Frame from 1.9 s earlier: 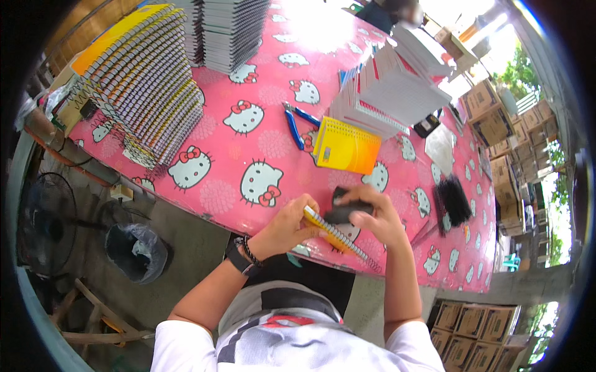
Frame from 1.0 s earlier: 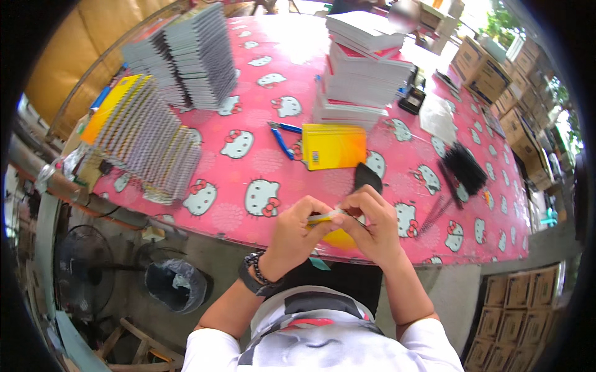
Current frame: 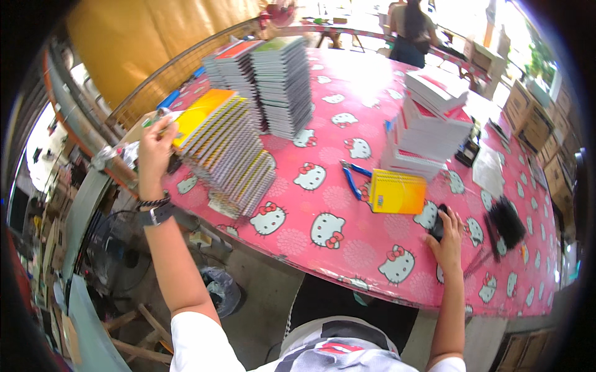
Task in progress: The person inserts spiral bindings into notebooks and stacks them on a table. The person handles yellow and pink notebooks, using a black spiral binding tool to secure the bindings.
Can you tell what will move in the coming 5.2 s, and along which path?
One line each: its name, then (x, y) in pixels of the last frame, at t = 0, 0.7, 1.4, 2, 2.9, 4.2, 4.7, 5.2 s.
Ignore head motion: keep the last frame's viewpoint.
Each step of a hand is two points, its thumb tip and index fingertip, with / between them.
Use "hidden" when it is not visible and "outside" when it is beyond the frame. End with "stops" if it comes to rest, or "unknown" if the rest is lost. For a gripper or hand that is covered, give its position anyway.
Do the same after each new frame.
yellow notebook: (399, 193) (396, 190) (390, 251) (391, 259) (382, 264) (376, 269) stops
black spiral binding tool: (439, 224) (442, 224) (442, 224) (442, 224) (442, 225) (415, 266) stops
black spiral coil: (476, 263) (485, 260) (462, 256) (437, 260) (425, 288) (410, 289) (409, 288) (404, 280)
left hand: (175, 125)/(172, 120) (383, 184)/(386, 169) (384, 247)/(401, 239) (385, 257)/(404, 251) (404, 279)/(404, 270) (376, 278)/(376, 267) (372, 271)/(365, 241) (369, 264)/(366, 255)
right hand: (428, 236)/(440, 217) (471, 268)/(484, 257) (456, 258)/(455, 243) (422, 264)/(424, 255) (430, 238)/(443, 209) (406, 276)/(412, 259) (406, 272)/(405, 258) (417, 273)/(406, 258)

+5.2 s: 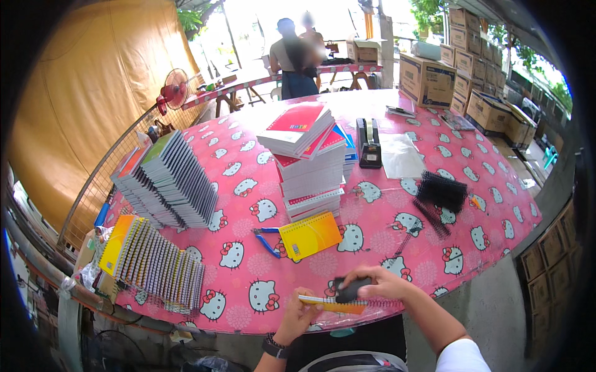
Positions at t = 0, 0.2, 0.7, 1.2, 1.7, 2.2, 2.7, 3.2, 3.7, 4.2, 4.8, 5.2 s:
yellow notebook: (331, 304) (331, 304) (330, 301) (330, 295) (345, 297) (334, 308) (326, 305) (274, 311) (115, 238) (123, 241) (117, 242) (117, 242)
black spiral binding tool: (352, 289) (346, 283) (342, 262) (357, 230) (348, 230) stops
black spiral coil: (356, 303) (348, 303) (342, 299) (342, 293) (325, 307) (333, 298) (333, 301) (233, 283) (141, 247) (141, 241) hidden hidden
left hand: (319, 303)/(311, 297) (319, 304)/(311, 297) (320, 302)/(311, 294) (303, 274)/(304, 271) (298, 279)/(297, 275) (333, 306)/(329, 294) (325, 305)/(319, 296) (285, 302)/(262, 289) (93, 257)/(95, 252) (97, 256)/(110, 250) (271, 263)/(269, 256) (309, 254)/(293, 232)
right hand: (356, 297)/(343, 286) (343, 297)/(340, 282) (340, 266)/(348, 252) (359, 257)/(360, 246) (326, 325)/(316, 285) (352, 304)/(343, 287) (322, 307)/(327, 294) (274, 310)/(267, 297) (125, 198)/(126, 192) (137, 200)/(140, 207) (279, 301)/(277, 297) (393, 252)/(394, 251)

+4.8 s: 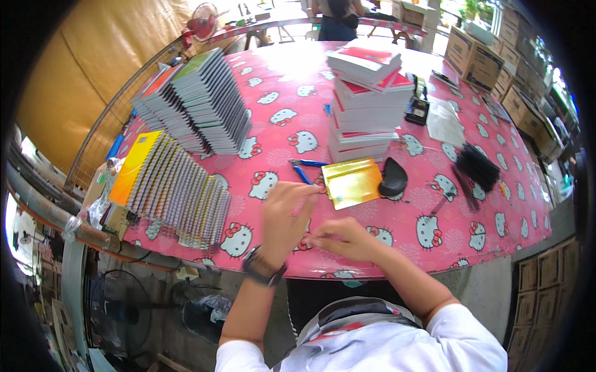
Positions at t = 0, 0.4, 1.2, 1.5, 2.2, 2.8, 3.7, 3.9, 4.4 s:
yellow notebook: (353, 182) (348, 186) (371, 243) (365, 246) (366, 248) (357, 254) (355, 261) (361, 260) (359, 250)
black spiral binding tool: (393, 178) (393, 178) (393, 178) (393, 178) (393, 178) (388, 184) (398, 258) (404, 264) (387, 241)
black spiral coil: (439, 206) (439, 204) (417, 231) (399, 234) (409, 249) (416, 265) (406, 275) (418, 279) (386, 260)
left hand: (313, 201)/(313, 193) (341, 199)/(327, 173) (352, 245)/(357, 232) (370, 250)/(372, 237) (376, 252)/(375, 242) (386, 269)/(388, 255) (364, 267)/(356, 259) (366, 265)/(364, 242) (358, 252)/(342, 223)
right hand: (314, 245)/(311, 241) (426, 214)/(426, 213) (409, 233)/(405, 221) (394, 233)/(392, 221) (399, 254)/(393, 238) (383, 194)/(385, 164) (403, 268)/(389, 256) (410, 270)/(393, 257) (401, 252)/(385, 240)

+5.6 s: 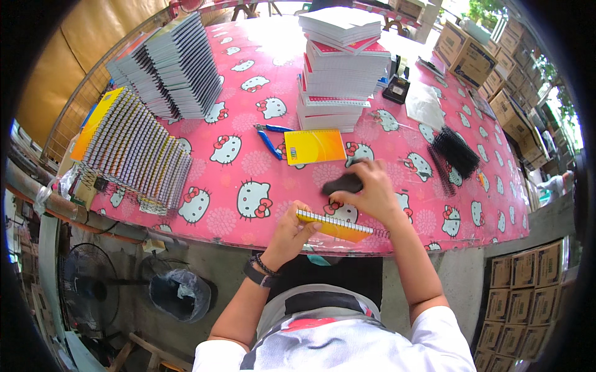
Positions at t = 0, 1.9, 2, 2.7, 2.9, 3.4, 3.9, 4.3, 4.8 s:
yellow notebook: (333, 226) (106, 119) (108, 117) (91, 123) stops
yellow notebook: (315, 146) (315, 146) (315, 146) (314, 150) (308, 150) (319, 168) (337, 207) (334, 214) (337, 203)
black spiral binding tool: (343, 184) (425, 195) stops
black spiral coil: (346, 224) (125, 125) (126, 124) hidden hidden hidden hidden hidden hidden
black spiral coil: hidden hidden hidden hidden hidden (437, 167) (440, 169) (374, 184) (386, 213)
left hand: (318, 223)/(309, 214) (85, 135)/(88, 122) (86, 133)/(88, 122) (296, 155)/(290, 129) (293, 157)/(286, 133) (300, 174)/(300, 151) (321, 207)/(326, 196) (323, 215)/(327, 205) (354, 214)/(359, 196)
right hand: (339, 197)/(350, 172) (126, 82)/(134, 72) (129, 83)/(139, 69) (396, 192)/(399, 182) (429, 169)/(430, 164) (446, 156)/(449, 151) (443, 163)/(447, 155) (376, 195)/(381, 169) (386, 219)/(382, 203)

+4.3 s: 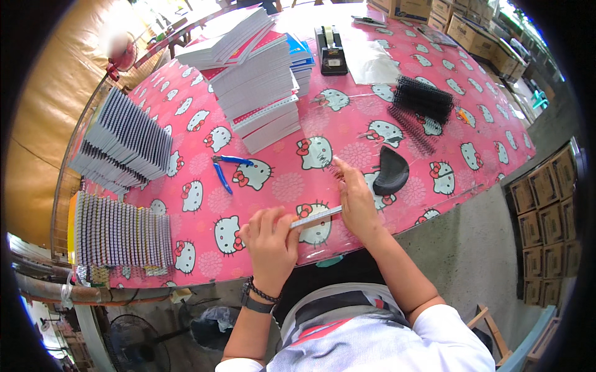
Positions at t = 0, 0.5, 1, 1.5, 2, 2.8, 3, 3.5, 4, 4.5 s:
yellow notebook: (305, 221) (304, 211) (303, 213) (302, 214) (301, 216) (307, 218) (304, 223) (306, 221) (315, 221) (318, 219)
black spiral binding tool: (391, 171) (391, 171) (391, 171) (391, 171) (391, 171) (382, 172) (375, 196) (353, 211) (323, 204) (309, 192)
black spiral coil: (339, 174) (360, 201) (362, 201) (364, 205) (364, 209) (376, 223) (367, 221) (362, 230) (347, 222) (331, 215)
left hand: (295, 226)/(295, 216) (327, 214)/(323, 195) (333, 213)/(328, 205) (336, 216)/(329, 206) (333, 218)/(328, 206) (345, 228)/(337, 216) (327, 229)/(317, 218) (316, 219)/(285, 197) (314, 220)/(292, 206) (316, 220)/(293, 205)
right hand: (347, 183)/(340, 155) (362, 208)/(351, 193) (372, 209)/(364, 199) (374, 216)/(361, 205) (365, 209)/(352, 187) (382, 194)/(380, 158) (397, 203)/(367, 197) (363, 209)/(345, 207) (342, 198)/(331, 195) (322, 195)/(317, 192)

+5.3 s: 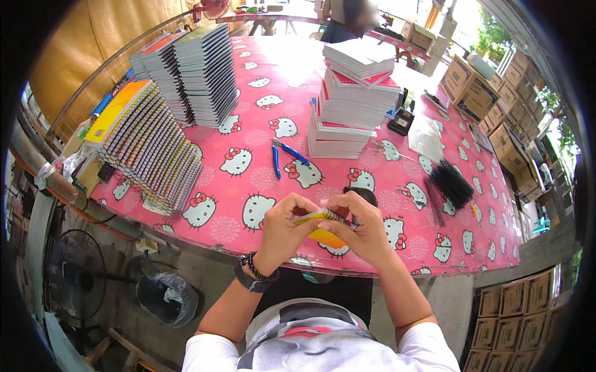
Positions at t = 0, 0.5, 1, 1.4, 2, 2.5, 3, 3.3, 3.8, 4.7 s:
yellow notebook: (324, 231) (281, 231) (170, 184) (125, 113) (114, 109) stops
black spiral binding tool: (361, 196) (361, 196) (361, 196) (361, 196) (361, 196) (345, 215) (418, 231) stops
black spiral coil: (335, 217) (284, 197) (206, 167) (145, 116) hidden hidden hidden hidden hidden hidden
bundle of pink notebooks: (359, 59) (359, 59) (359, 59) (359, 59) (359, 59) (359, 59) (359, 59) (359, 59) (407, 124) (368, 183)
left hand: (324, 219)/(315, 210) (280, 220)/(264, 212) (198, 220)/(171, 181) (90, 116)/(99, 114) (48, 217)/(37, 195) (279, 83)/(287, 80) (320, 55)/(309, 55) (337, 65)/(316, 53) (376, 134)/(333, 92) (357, 200)/(345, 161)
right hand: (326, 221)/(327, 204) (273, 220)/(279, 210) (175, 125)/(172, 112) (156, 69)/(158, 65) (291, 174)/(295, 149) (351, 223)/(360, 203) (417, 183)/(418, 171) (396, 57)/(385, 68) (435, 136)/(426, 125) (372, 204)/(385, 174)

